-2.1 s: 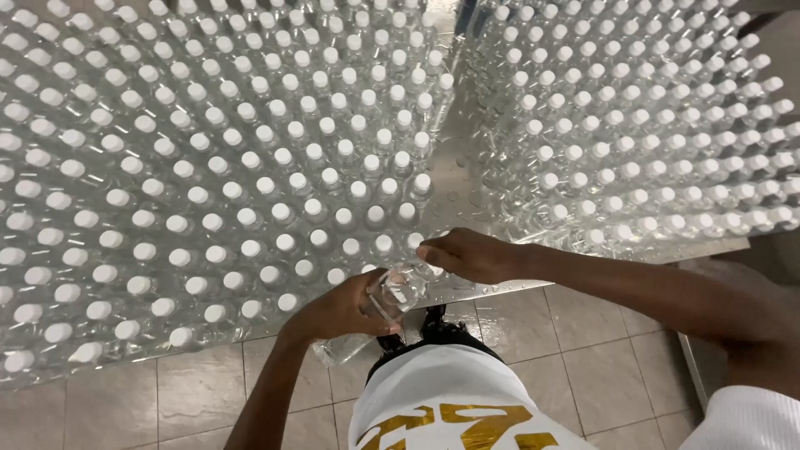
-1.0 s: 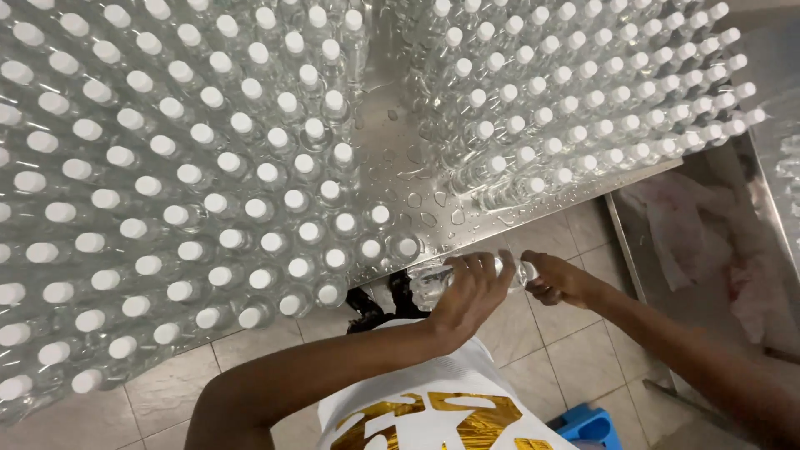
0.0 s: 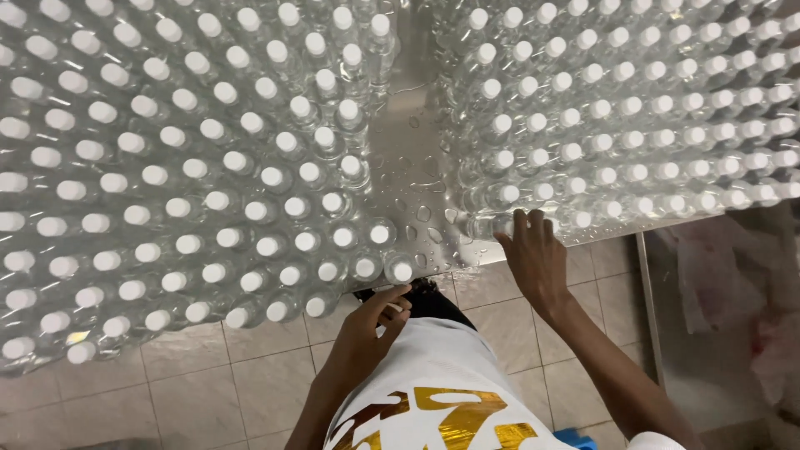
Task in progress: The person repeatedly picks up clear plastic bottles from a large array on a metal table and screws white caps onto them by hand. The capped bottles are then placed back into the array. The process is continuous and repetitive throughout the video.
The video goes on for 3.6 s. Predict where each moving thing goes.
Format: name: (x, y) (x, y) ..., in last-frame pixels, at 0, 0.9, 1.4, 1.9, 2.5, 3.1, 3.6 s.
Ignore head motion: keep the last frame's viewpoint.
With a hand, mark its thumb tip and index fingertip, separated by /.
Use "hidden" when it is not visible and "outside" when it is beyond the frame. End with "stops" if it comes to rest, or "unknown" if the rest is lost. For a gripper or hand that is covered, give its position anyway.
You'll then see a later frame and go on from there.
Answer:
clear plastic bottle with white cap: hidden (316, 327) (221, 299) (226, 314) (276, 313) (301, 280) (316, 302)
left hand: (405, 314)/(409, 289) (343, 373)/(328, 274) (220, 290)/(240, 269) (257, 336)/(256, 282) (289, 349)/(272, 283) (308, 296)/(282, 246) (323, 335)/(308, 267)
right hand: (498, 235)/(520, 224) (325, 300)/(315, 268) (318, 239)/(315, 220) (233, 277)/(228, 243) (300, 279)/(332, 270) (331, 284)/(329, 226) (337, 275)/(358, 258)

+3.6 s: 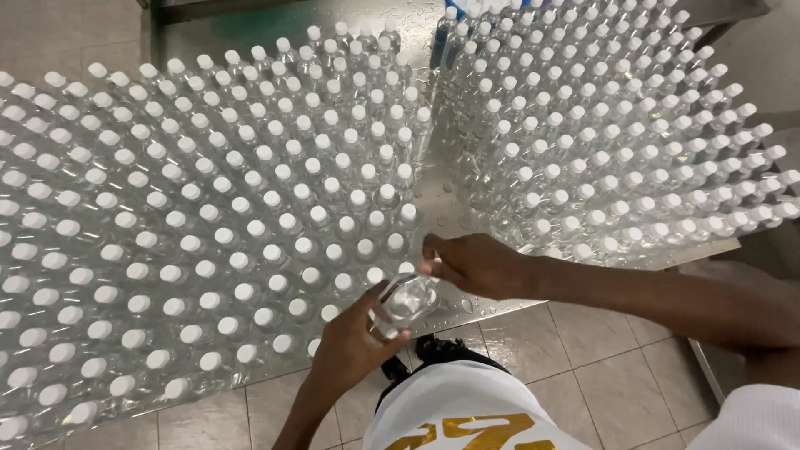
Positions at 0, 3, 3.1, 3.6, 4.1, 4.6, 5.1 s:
clear plastic bottle with white cap: hidden outside (394, 7) (340, 271) (354, 293) (367, 288) (366, 340)
left hand: (409, 335)/(392, 277) (358, 258)/(316, 223) (369, 238)/(322, 196) (358, 295)/(362, 259) (360, 331)/(358, 280) (370, 328)/(372, 278) (349, 367)/(386, 363)
right hand: (425, 268)/(433, 266) outside (395, 8)/outside (353, 218)/(341, 210) (383, 249)/(397, 255) (393, 256)/(426, 264) (418, 335)/(422, 298)

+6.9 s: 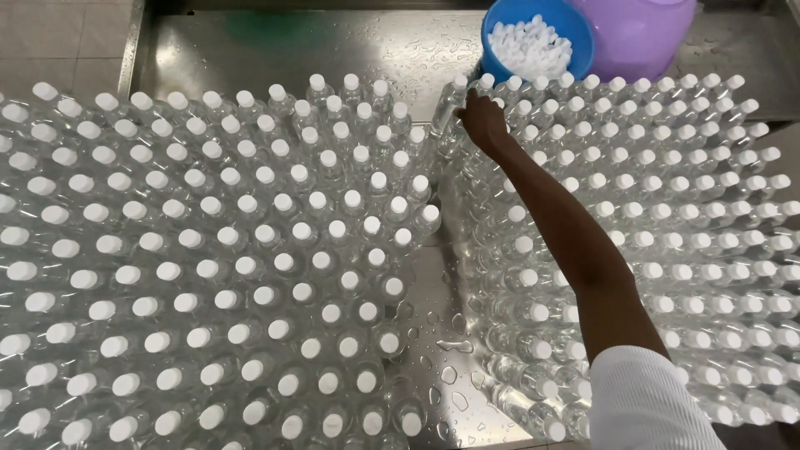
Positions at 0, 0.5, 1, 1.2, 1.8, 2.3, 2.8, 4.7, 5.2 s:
clear plastic bottle with white cap: (399, 122) (399, 122) (393, 200) (280, 406) outside outside outside (462, 153) hidden
right hand: (457, 111)/(470, 97) (410, 128)/(418, 120) (394, 187)/(404, 157) (316, 356)/(327, 320) outside outside outside (456, 134)/(472, 125) (426, 159)/(439, 148)

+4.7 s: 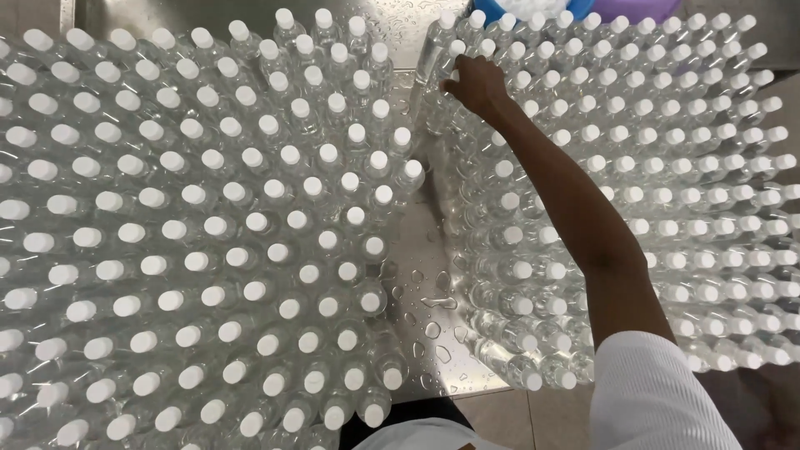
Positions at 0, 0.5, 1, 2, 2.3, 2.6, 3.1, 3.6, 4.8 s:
clear plastic bottle with white cap: hidden hidden (416, 138) outside outside (324, 447) outside outside (445, 129)
right hand: (441, 83)/(458, 73) (408, 111)/(421, 99) (408, 145)/(420, 119) outside outside/(351, 430) (364, 443)/outside outside outside (450, 111)/(462, 96)

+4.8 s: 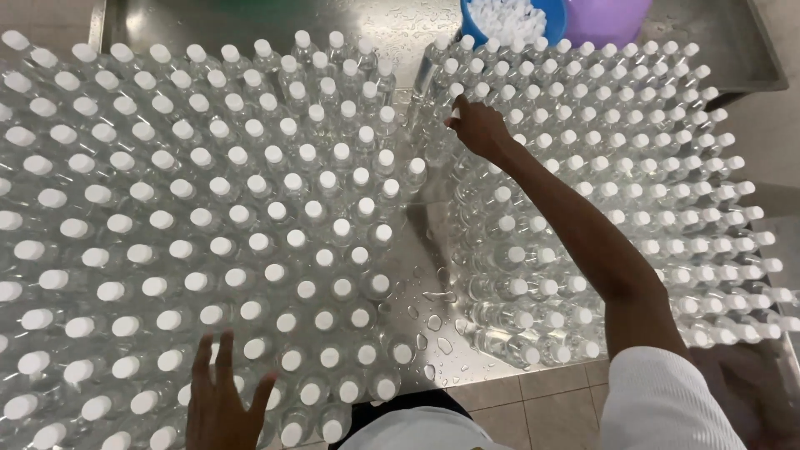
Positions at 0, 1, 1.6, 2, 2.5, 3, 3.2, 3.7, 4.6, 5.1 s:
clear plastic bottle with white cap: (412, 180) (424, 196) (318, 367) (317, 403) (334, 402) outside outside (392, 312) (449, 164) hidden
left hand: (276, 376)/(229, 330) (298, 387)/(268, 345) (332, 415)/(306, 341) (305, 439)/(300, 371) (319, 448)/(315, 378) outside outside (392, 313)/(414, 293) (293, 394)/(230, 344) (327, 406)/(276, 361)
right hand: (448, 118)/(458, 106) (420, 194)/(426, 177) (360, 380)/(341, 331) (350, 361)/(403, 395) (366, 368)/(410, 404) outside outside (448, 296)/(452, 307) (451, 146)/(462, 138) (379, 123)/(390, 107)

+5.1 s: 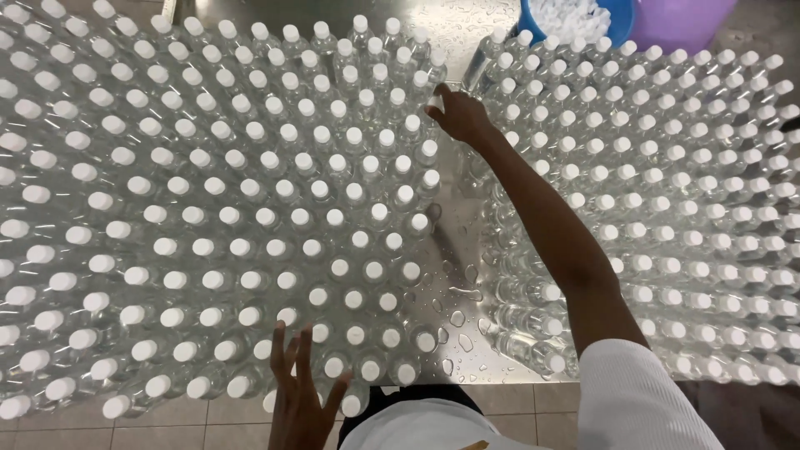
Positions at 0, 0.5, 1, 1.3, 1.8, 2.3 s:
clear plastic bottle: (432, 115) (459, 138) (451, 377) outside (492, 424) (481, 367)
white bottle cap: (436, 103) (477, 117) (494, 375) outside outside outside
left hand: (349, 377)/(306, 327) (366, 361)/(338, 306) (467, 403)/(443, 323) outside/(506, 412) (489, 447)/(503, 393) (495, 393)/(486, 344)
right hand: (427, 109)/(438, 94) (465, 133)/(477, 115) (482, 396)/(486, 361) outside outside/(508, 449) outside

